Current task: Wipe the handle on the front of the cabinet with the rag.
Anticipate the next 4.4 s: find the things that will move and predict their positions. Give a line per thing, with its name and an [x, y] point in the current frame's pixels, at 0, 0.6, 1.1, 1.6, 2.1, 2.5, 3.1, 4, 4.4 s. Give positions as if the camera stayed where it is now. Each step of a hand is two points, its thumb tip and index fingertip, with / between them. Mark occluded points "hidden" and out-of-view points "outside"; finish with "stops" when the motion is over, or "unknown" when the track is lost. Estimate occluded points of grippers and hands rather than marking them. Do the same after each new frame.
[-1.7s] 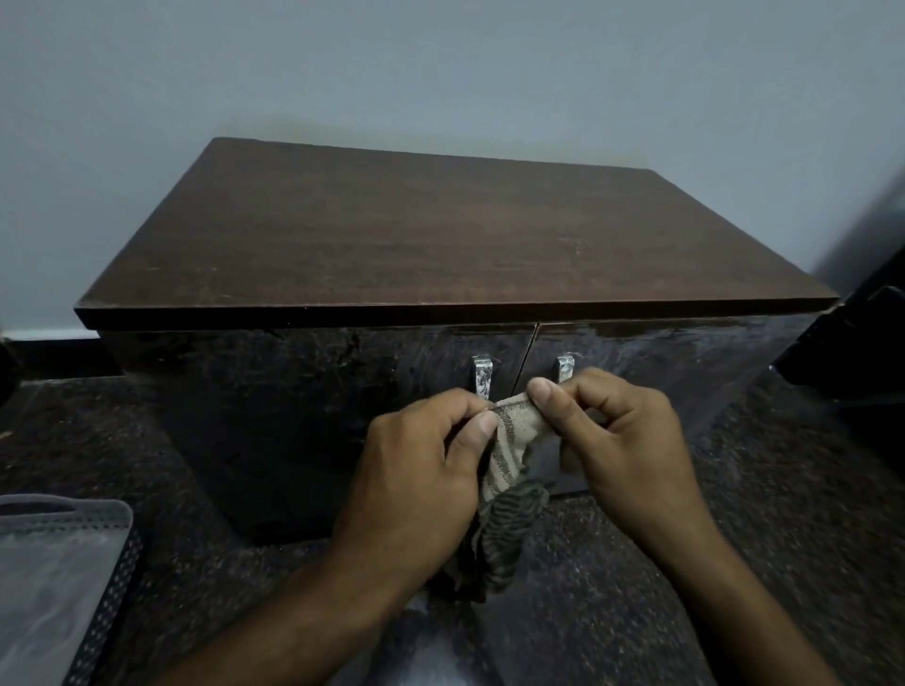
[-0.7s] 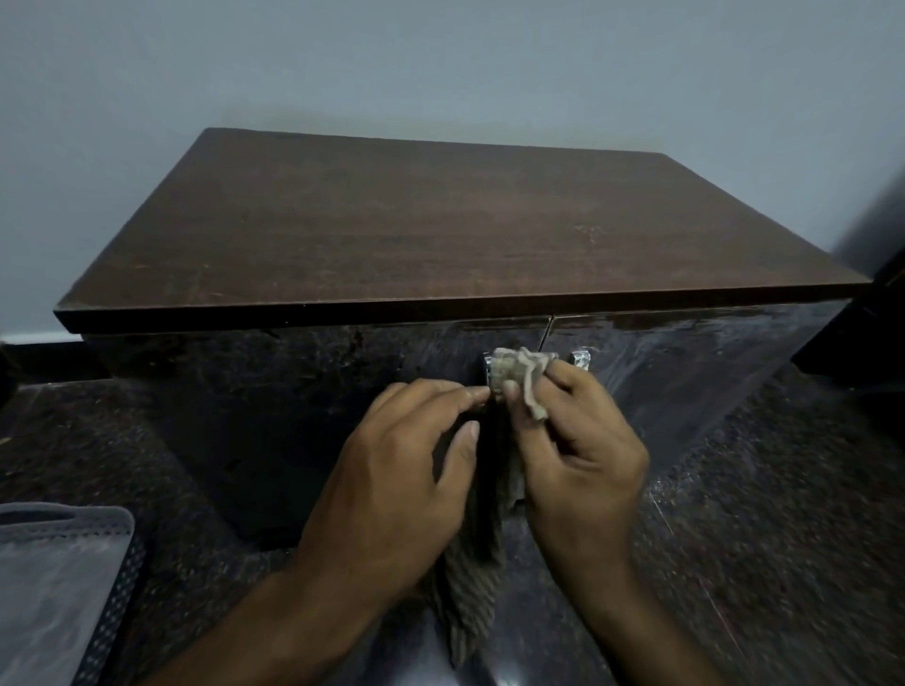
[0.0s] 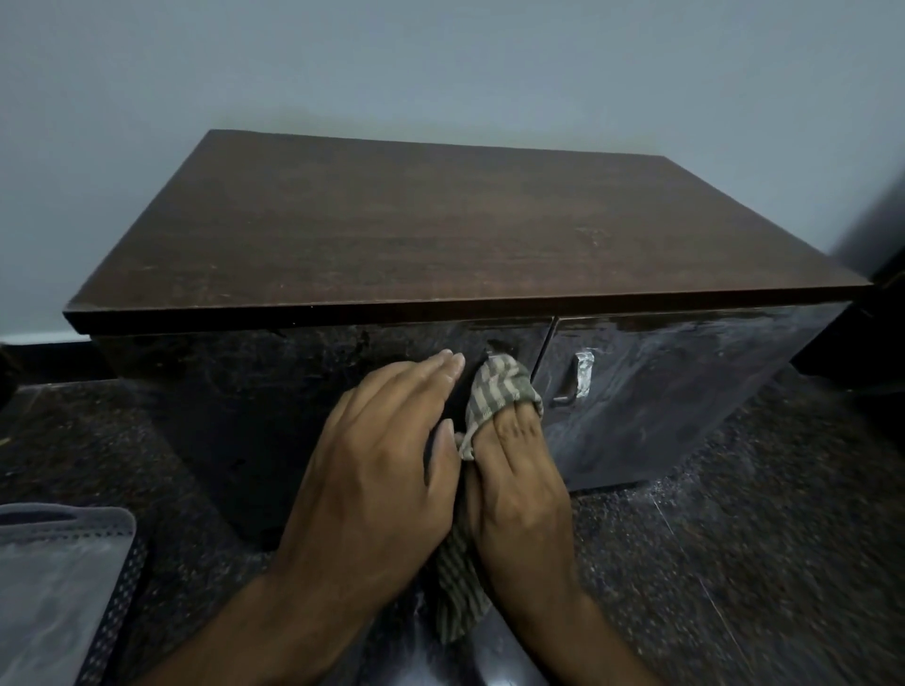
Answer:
striped rag: [481, 424] [470, 502] [478, 499] [477, 497] [477, 501] [473, 501] [471, 511] [474, 506] [460, 509]
left hand: [449, 424]/[454, 357] [440, 423]/[445, 357] [455, 445]/[463, 370] [448, 445]/[450, 370] [439, 451]/[442, 372] [435, 451]/[438, 373] [439, 455]/[445, 375] [444, 457]/[450, 377] [419, 451]/[423, 367]
right hand: [482, 449]/[477, 417] [516, 373]/[507, 366] [514, 380]/[510, 369] [492, 357]/[507, 369] [494, 378]/[505, 391] [493, 380]/[504, 397] [487, 388]/[503, 402] [505, 380]/[485, 388] [488, 383]/[479, 379]

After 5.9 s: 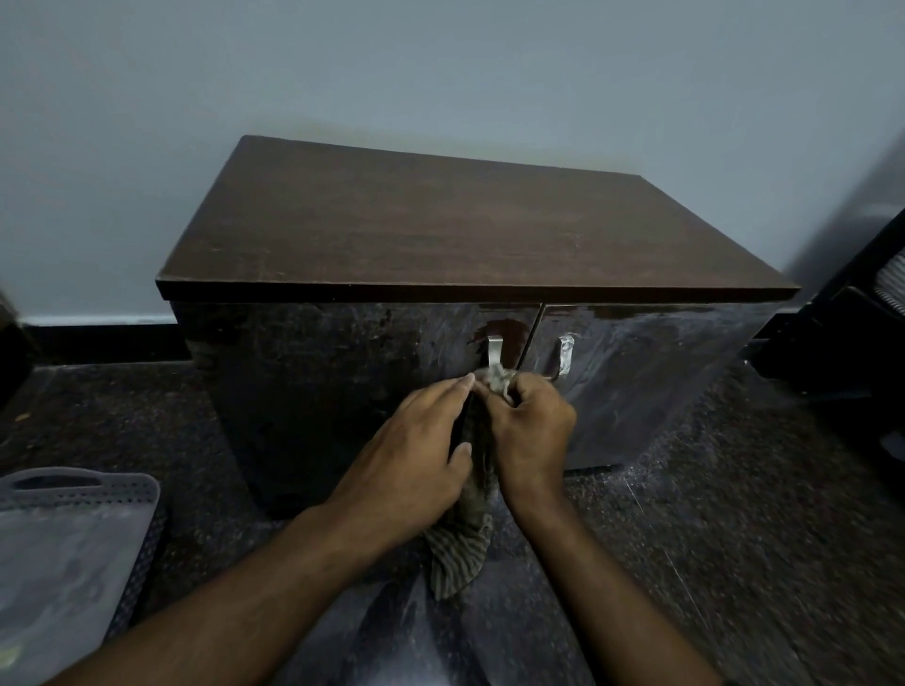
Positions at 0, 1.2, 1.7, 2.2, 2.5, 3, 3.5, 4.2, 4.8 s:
striped rag: [477, 495] [475, 499] [472, 500] [468, 489] [470, 461] [471, 454] [471, 453] [481, 464] [481, 456]
left hand: [471, 437]/[470, 361] [473, 437]/[473, 355] [471, 436]/[464, 357] [462, 429]/[453, 355] [457, 423]/[456, 354] [453, 413]/[452, 347] [452, 413]/[455, 340] [462, 419]/[470, 346] [458, 429]/[466, 359]
right hand: [479, 380]/[503, 409] [472, 369]/[492, 388] [474, 380]/[494, 405] [481, 363]/[484, 361] [489, 322]/[494, 315] [497, 325]/[496, 313] [524, 331]/[525, 328] [529, 333]/[527, 354] [536, 322]/[531, 335]

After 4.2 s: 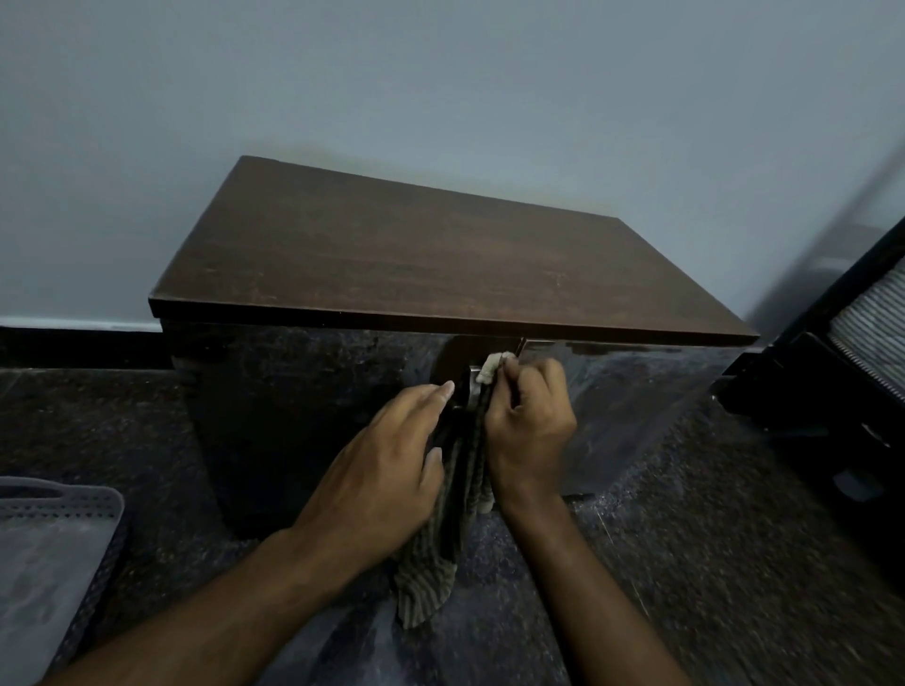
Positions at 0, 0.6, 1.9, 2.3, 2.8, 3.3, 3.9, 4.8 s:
striped rag: [458, 492] [459, 484] [429, 543] [427, 537] [423, 546] [426, 518] [428, 522] [436, 516]
left hand: [443, 447]/[454, 377] [438, 456]/[449, 388] [428, 437]/[443, 368] [418, 442]/[442, 370] [421, 439]/[445, 359] [401, 431]/[424, 359] [412, 442]/[432, 371] [409, 447]/[428, 376]
right hand: [511, 366]/[507, 386] [517, 356]/[512, 368] [454, 400]/[458, 414] [461, 372]/[461, 393] [449, 418]/[451, 421] [452, 384]/[452, 376] [455, 428]/[455, 433] [489, 426]/[487, 426]

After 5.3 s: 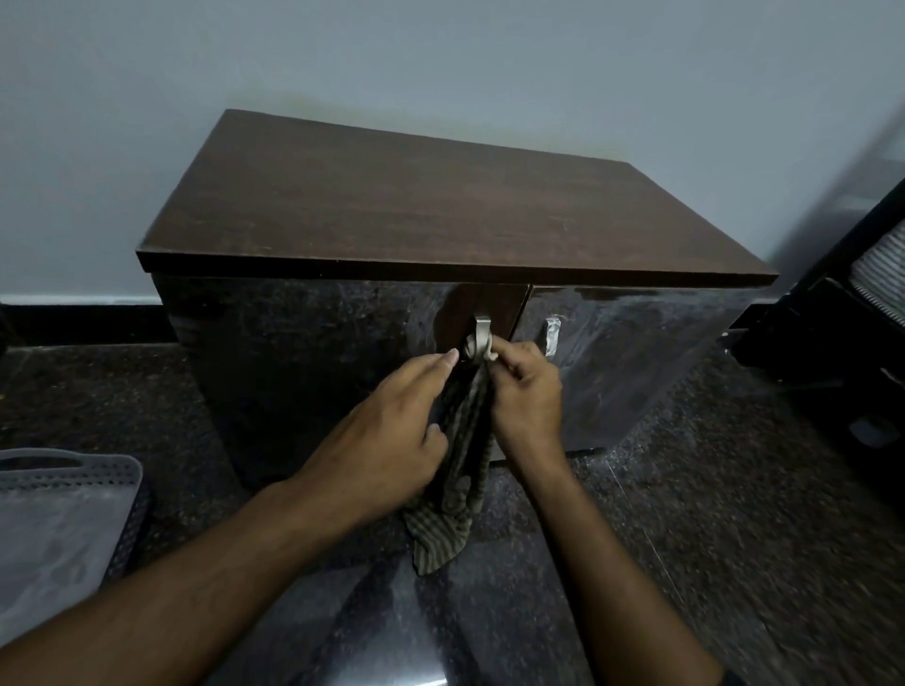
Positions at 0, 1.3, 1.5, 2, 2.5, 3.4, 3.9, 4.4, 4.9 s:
striped rag: [462, 460] [453, 450] [463, 444] [454, 445] [463, 447] [459, 467] [447, 479] [456, 469] [466, 454]
left hand: [439, 421]/[455, 344] [429, 409]/[441, 329] [439, 411]/[453, 332] [431, 410]/[445, 329] [436, 408]/[457, 330] [452, 428]/[461, 337] stops
right hand: [497, 359]/[477, 335] [486, 324]/[476, 319] [510, 325]/[501, 319] [491, 326]/[487, 317] [502, 331]/[496, 326] [490, 351]/[492, 358] [466, 377]/[474, 381] [494, 379]/[498, 382] [499, 342]/[512, 317]

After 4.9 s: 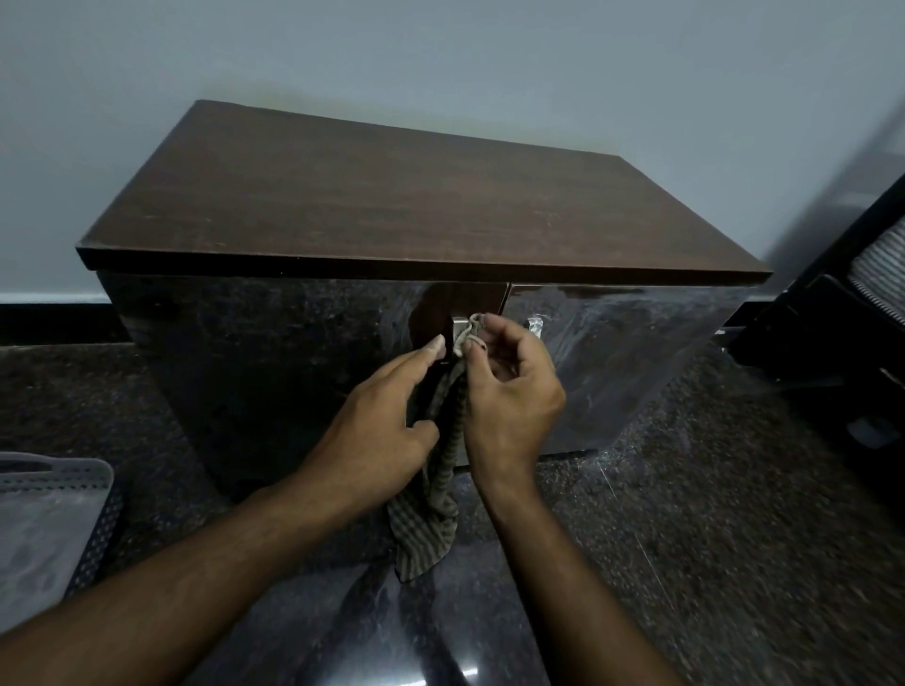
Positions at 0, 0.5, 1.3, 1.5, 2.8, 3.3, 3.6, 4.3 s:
striped rag: [441, 460] [433, 460] [425, 473] [420, 478] [434, 465] [428, 475] [433, 455] [462, 431]
left hand: [422, 425]/[440, 333] [417, 422]/[435, 332] [397, 431]/[413, 335] [405, 429]/[428, 335] [416, 425]/[436, 333] [415, 426]/[432, 335] [412, 431]/[429, 339] [430, 404]/[463, 323]
right hand: [477, 342]/[491, 316] [460, 347]/[472, 332] [454, 380]/[461, 378] [444, 384]/[460, 373] [464, 368]/[470, 356] [463, 384]/[459, 357] [469, 342]/[469, 328] [517, 305]/[524, 286]

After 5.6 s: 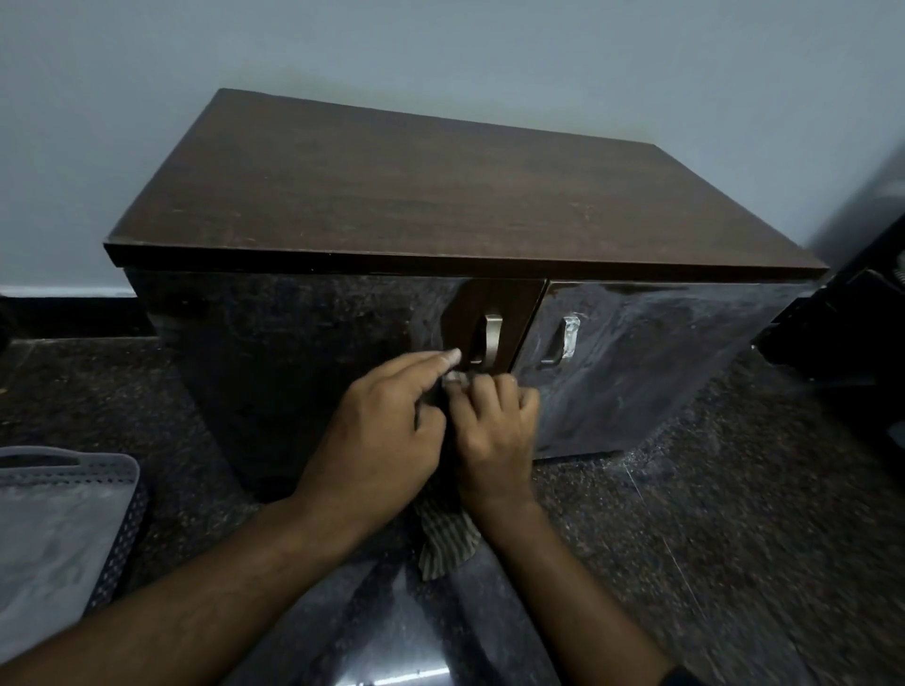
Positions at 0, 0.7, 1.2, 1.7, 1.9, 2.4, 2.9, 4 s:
striped rag: [445, 506] [464, 458] [459, 472] [457, 484] [473, 476] [543, 489] [545, 442] [548, 421]
left hand: [426, 398]/[458, 345] [417, 403]/[448, 351] [424, 403]/[455, 350] [431, 415]/[463, 358] [448, 422]/[477, 361] [539, 389]/[551, 381] [560, 339]/[569, 307] [552, 335]/[562, 289]
right hand: [459, 390]/[461, 379] [519, 352]/[518, 350] [503, 379]/[498, 376] [488, 406]/[480, 405] [516, 383]/[515, 378] [575, 422]/[566, 412] [590, 313]/[604, 310] [616, 306]/[618, 308]

